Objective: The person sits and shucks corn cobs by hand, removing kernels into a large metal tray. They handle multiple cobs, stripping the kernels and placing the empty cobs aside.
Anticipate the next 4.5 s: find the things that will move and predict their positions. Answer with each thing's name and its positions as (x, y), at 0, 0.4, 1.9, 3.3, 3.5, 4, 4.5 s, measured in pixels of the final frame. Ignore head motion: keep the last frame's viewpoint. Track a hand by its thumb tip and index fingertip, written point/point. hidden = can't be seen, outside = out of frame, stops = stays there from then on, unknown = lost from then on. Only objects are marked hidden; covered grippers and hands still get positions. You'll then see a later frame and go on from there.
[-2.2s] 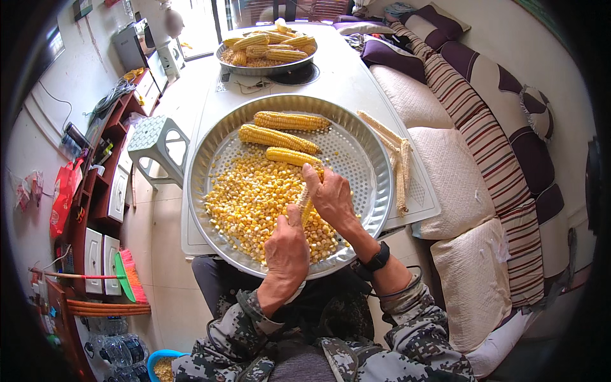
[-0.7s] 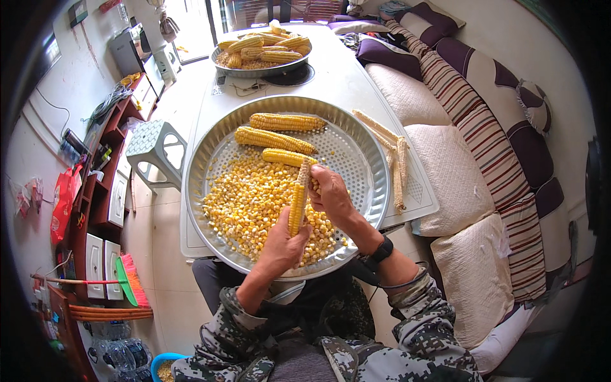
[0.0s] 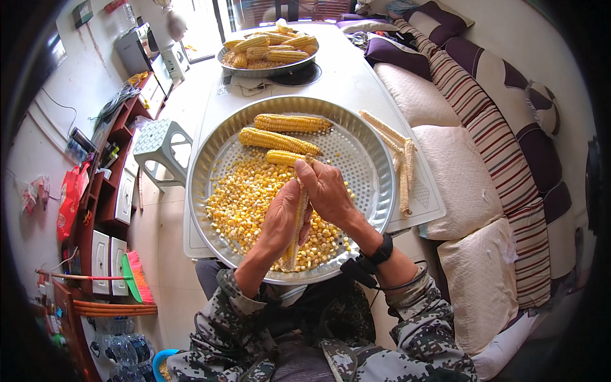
long corn cob: (300, 212) (300, 203) (308, 191) (309, 177) (312, 175) (298, 184) (299, 200)
left hand: (293, 182)/(310, 198) (295, 179)/(309, 194) (288, 194)/(306, 211) (303, 203)/(290, 199) (301, 196)/(289, 204) (275, 177)/(284, 200) (298, 164)/(307, 171)
right hand: (301, 163)/(307, 179) (306, 152)/(310, 169) (326, 141)/(322, 158) (336, 136)/(331, 155) (337, 137)/(327, 156) (316, 143)/(317, 161) (312, 150)/(314, 165)

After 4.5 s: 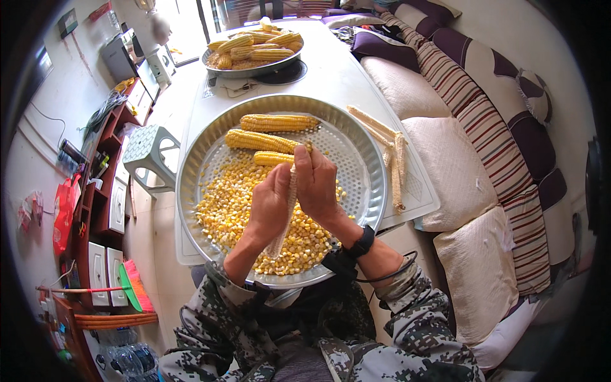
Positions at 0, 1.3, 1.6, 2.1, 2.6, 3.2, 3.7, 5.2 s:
long corn cob: (289, 202) (311, 156) (297, 163) (289, 167) (294, 166) (291, 174) (306, 134) (321, 107)
left hand: (286, 165)/(296, 172) (299, 189)/(298, 177) (280, 181)/(299, 193) (279, 185)/(295, 199) (278, 188)/(284, 200) (290, 199)/(299, 206) (306, 214)/(301, 205) (283, 187)/(297, 165)
right hand: (299, 150)/(302, 165) (352, 113)/(332, 129) (345, 118)/(328, 132) (336, 116)/(317, 132) (333, 127)/(317, 140) (333, 123)/(315, 136) (314, 115)/(316, 129) (329, 121)/(339, 116)

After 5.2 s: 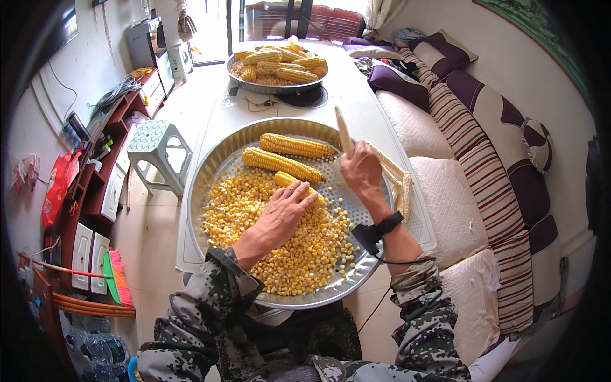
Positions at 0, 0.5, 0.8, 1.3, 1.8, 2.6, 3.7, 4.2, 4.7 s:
short yellow corn cob: (298, 187) (300, 194) (291, 188) (277, 171) (259, 172) (269, 176) stops
left hand: (296, 211)/(313, 191) (288, 194)/(295, 182) (272, 186)/(273, 172) (283, 175)/(285, 171) (243, 159)/(267, 168) (268, 162)/(273, 177) (268, 161)/(273, 176) (276, 165)/(274, 174) (276, 164)/(276, 176)
right hand: (347, 153)/(357, 151) (312, 187)/(318, 187) (296, 197)/(307, 194) (304, 174)/(300, 180) (273, 203)/(264, 206) (275, 209)/(271, 215) (276, 206)/(273, 209) stops

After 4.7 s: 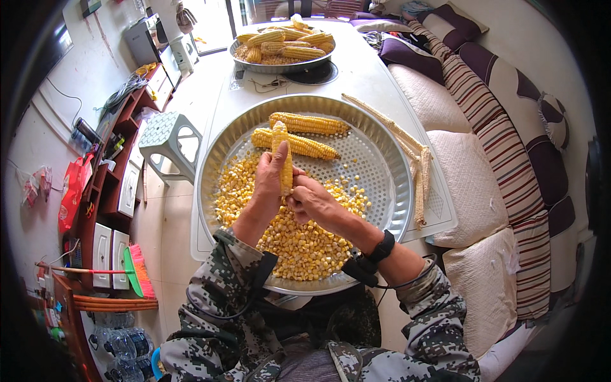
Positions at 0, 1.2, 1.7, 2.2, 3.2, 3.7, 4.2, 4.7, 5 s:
left hand: (282, 144)/(284, 156) (294, 149)/(288, 159) (284, 145)/(287, 157) (279, 144)/(288, 155) (288, 146)/(291, 157) (283, 145)/(291, 156) (290, 147)/(292, 158) (284, 145)/(293, 156) (285, 145)/(294, 155)
right hand: (289, 192)/(283, 189) (292, 191)/(287, 193) (293, 190)/(287, 190) (293, 188)/(290, 191) (294, 188)/(286, 182) (297, 182)/(284, 174) (295, 184)/(284, 176) (296, 180)/(283, 174) (294, 179)/(284, 177)

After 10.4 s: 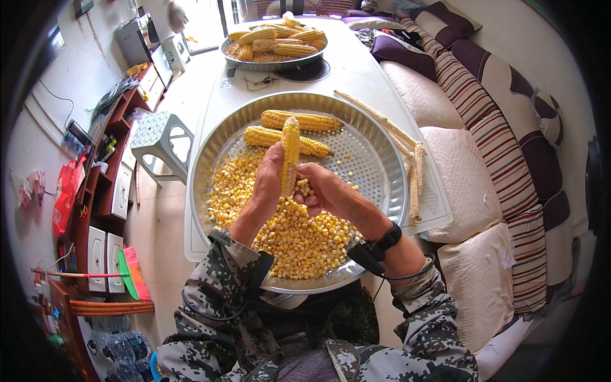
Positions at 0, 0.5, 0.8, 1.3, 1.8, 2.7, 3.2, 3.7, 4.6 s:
short yellow corn cob: (289, 156) (295, 165) (298, 167) (297, 166) (293, 167) (298, 161) (296, 163) stops
left hand: (276, 144)/(294, 146) (284, 151)/(299, 161) (287, 152)/(302, 161) (288, 154)/(302, 163) (281, 153)/(297, 166) (285, 151)/(299, 161) (283, 151)/(302, 162) stops
right hand: (301, 165)/(290, 185) (300, 175)/(302, 188) (299, 185)/(303, 187) (299, 176)/(300, 183) (296, 170)/(299, 177) (299, 172)/(295, 176) (300, 167)/(300, 168) (305, 167)/(300, 172) (302, 163)/(299, 172)

